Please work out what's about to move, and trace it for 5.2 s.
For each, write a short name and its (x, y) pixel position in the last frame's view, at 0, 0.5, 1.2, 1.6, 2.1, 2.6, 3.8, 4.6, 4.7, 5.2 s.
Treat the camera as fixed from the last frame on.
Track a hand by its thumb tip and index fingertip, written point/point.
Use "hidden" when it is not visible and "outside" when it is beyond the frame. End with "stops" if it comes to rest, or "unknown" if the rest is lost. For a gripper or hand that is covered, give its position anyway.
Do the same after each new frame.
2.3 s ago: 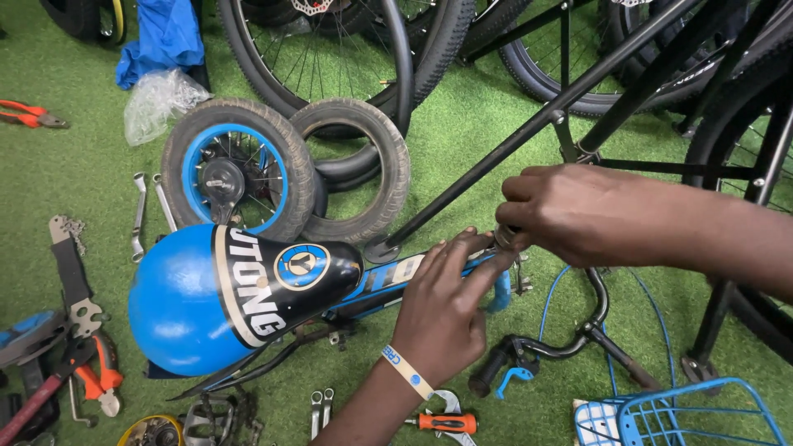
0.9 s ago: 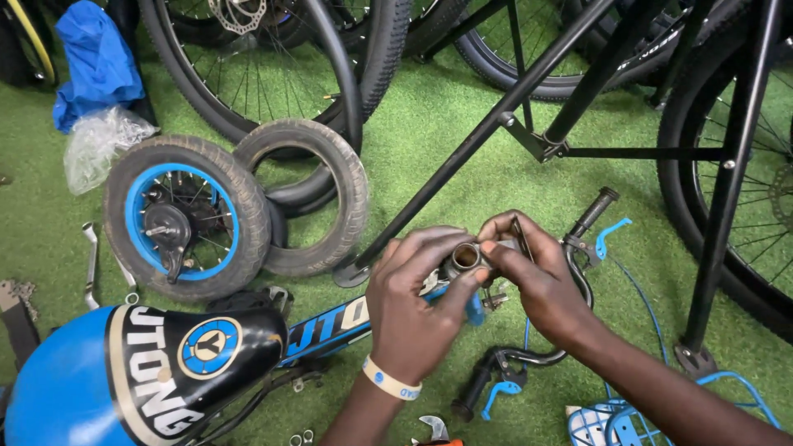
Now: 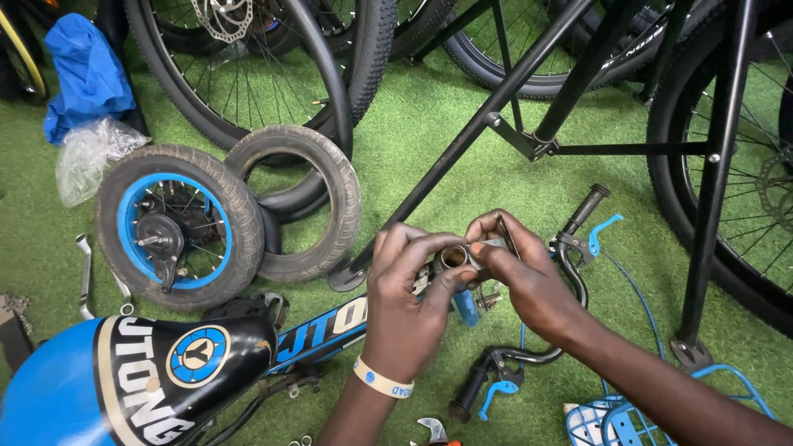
silver headset lock nut: (454, 258) (454, 257) (454, 255) (453, 256) (449, 259) (439, 248) (454, 258) stops
left hand: (469, 263)/(463, 240) (501, 276)/(432, 238) (466, 268)/(462, 240) (453, 265)/(467, 236) (462, 266)/(442, 238) (445, 262)/(444, 231) (462, 274)/(466, 242) (481, 268)/(442, 255) (495, 276)/(439, 251) (480, 270)/(453, 253)

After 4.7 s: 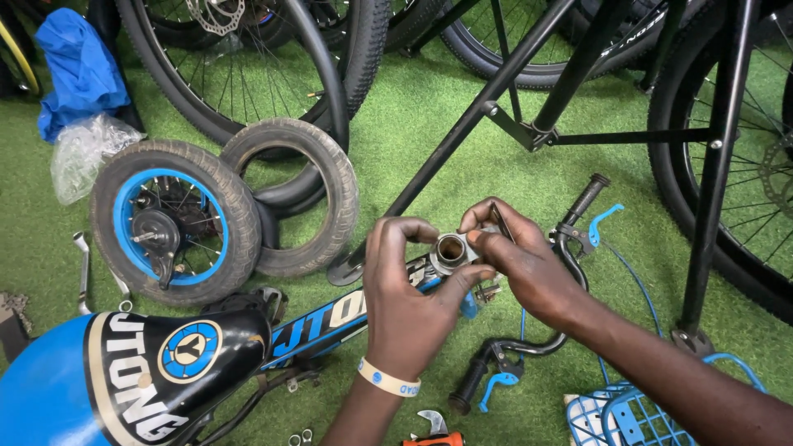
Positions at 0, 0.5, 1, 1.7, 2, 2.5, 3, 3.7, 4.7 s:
left hand: (491, 265)/(433, 241) (476, 260)/(448, 243) (452, 264)/(468, 233) (446, 262)/(450, 219) (478, 264)/(433, 200) (470, 260)/(434, 204) (465, 258)/(432, 205) (433, 256)/(446, 217) (455, 268)/(458, 212)

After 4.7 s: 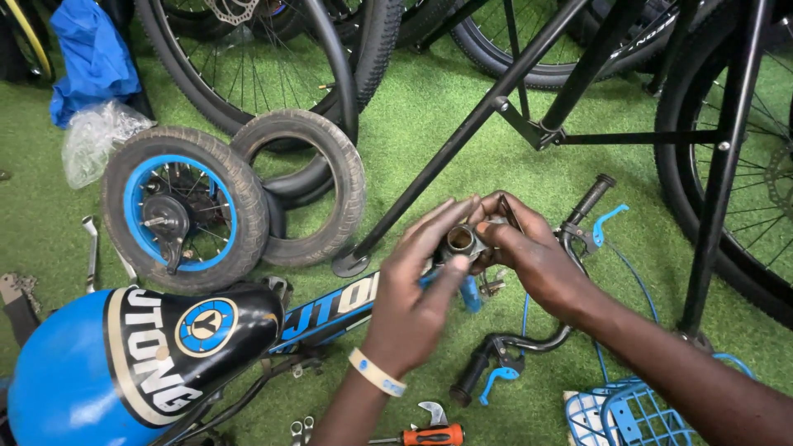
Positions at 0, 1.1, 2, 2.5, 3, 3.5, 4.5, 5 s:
left hand: (467, 257)/(470, 203) (480, 252)/(449, 200) (484, 258)/(454, 199) (477, 251)/(447, 198) (470, 250)/(451, 199) (465, 248)/(449, 201) (478, 254)/(443, 197) (472, 254)/(441, 196)

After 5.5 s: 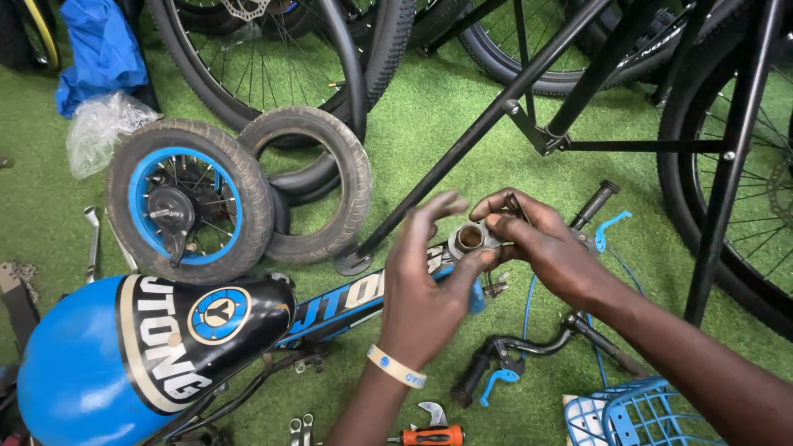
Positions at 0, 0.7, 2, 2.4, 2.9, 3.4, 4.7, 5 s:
left hand: (485, 251)/(457, 190) (482, 246)/(474, 207) (481, 250)/(491, 213) (491, 243)/(489, 208) (495, 246)/(469, 208) (485, 243)/(474, 208) (492, 242)/(486, 229) (492, 244)/(484, 229)
right hand: (490, 216)/(472, 213) (493, 211)/(470, 214) (497, 197)/(469, 211) (500, 195)/(470, 209) (498, 197)/(475, 214) (500, 217)/(487, 218) (508, 219)/(502, 232) (508, 218)/(500, 233)

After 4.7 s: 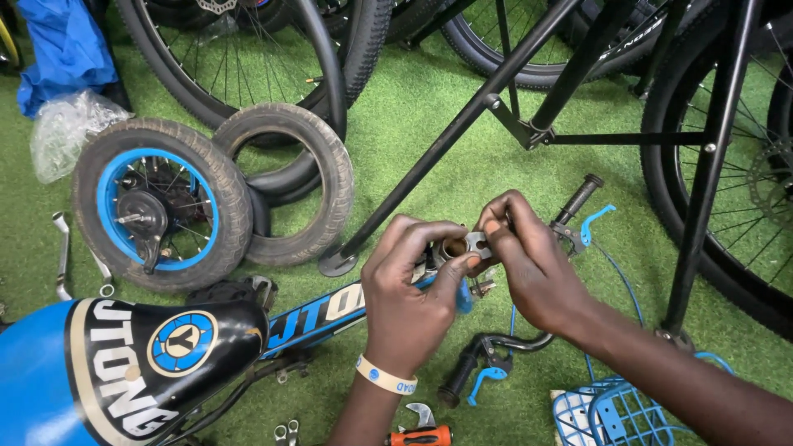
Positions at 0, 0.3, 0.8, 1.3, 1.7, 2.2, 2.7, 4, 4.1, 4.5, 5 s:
metal basket bracket: (480, 244) (479, 245) (479, 242) (478, 247) (491, 237) (491, 237) (491, 237) (491, 237) (491, 237) (514, 257) (510, 252)
large silver adjustable wrench: (424, 418) (424, 418) (424, 418) (424, 418) (424, 418) (424, 418) (424, 418) outside outside (551, 438) (509, 408)
blue child's bike frame with saddle: (297, 321) (297, 321) (297, 321) (297, 321) (286, 329) (265, 339) (245, 372) (233, 416) (233, 416) (266, 361) (313, 320)
left hand: (472, 247)/(465, 233) (471, 249)/(463, 234) (465, 251)/(469, 233) (476, 253)/(469, 240) (452, 274)/(439, 211) (393, 293)/(383, 254) (384, 304)/(379, 262) (483, 249)/(479, 195) (504, 235)/(507, 198) (527, 262)/(524, 256) (521, 239)/(528, 255)
right hand: (490, 221)/(484, 234) (490, 220)/(482, 235) (476, 210)/(471, 224) (480, 221)/(477, 234) (487, 190)/(496, 155) (426, 253)/(427, 235) (418, 252)/(448, 229) outside outside (497, 350)/(503, 381) (474, 317)/(473, 345)

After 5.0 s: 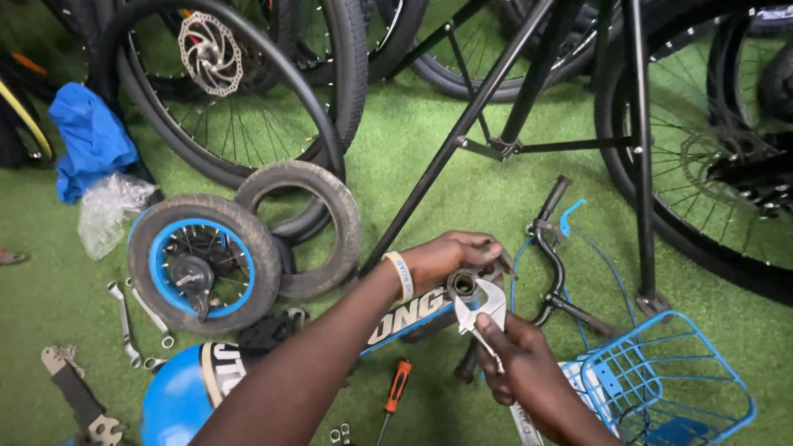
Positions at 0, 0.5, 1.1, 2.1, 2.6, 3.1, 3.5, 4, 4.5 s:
silver headset lock nut: (465, 284) (473, 295) (479, 329) (479, 324) (482, 328) (487, 337) stops
metal basket bracket: (496, 265) (500, 269) (509, 301) (509, 305) (514, 311) (513, 321) (518, 317) stops
large silver adjustable wrench: (508, 378) (524, 389) (510, 430) (440, 407) (437, 413) (442, 426) (505, 437) (563, 428) (546, 429)
blue child's bike frame with saddle: (365, 341) (353, 362) (357, 391) (367, 380) (368, 387) (372, 395) stops
left hand: (503, 253)/(511, 263) (492, 274)/(504, 272) (522, 289)/(513, 298) (523, 301)/(518, 306) (524, 306)/(519, 308) (529, 313)/(519, 314) (529, 310)/(519, 311) (528, 307)/(517, 310) (532, 312)/(523, 318)
right hand: (477, 317)/(480, 338) (488, 306)/(490, 346) (482, 340)/(474, 373) (471, 346)/(445, 356) (471, 360)/(449, 361) (484, 358)/(452, 369) (496, 367)/(479, 392) (511, 354)/(510, 382) (504, 369)/(499, 383)

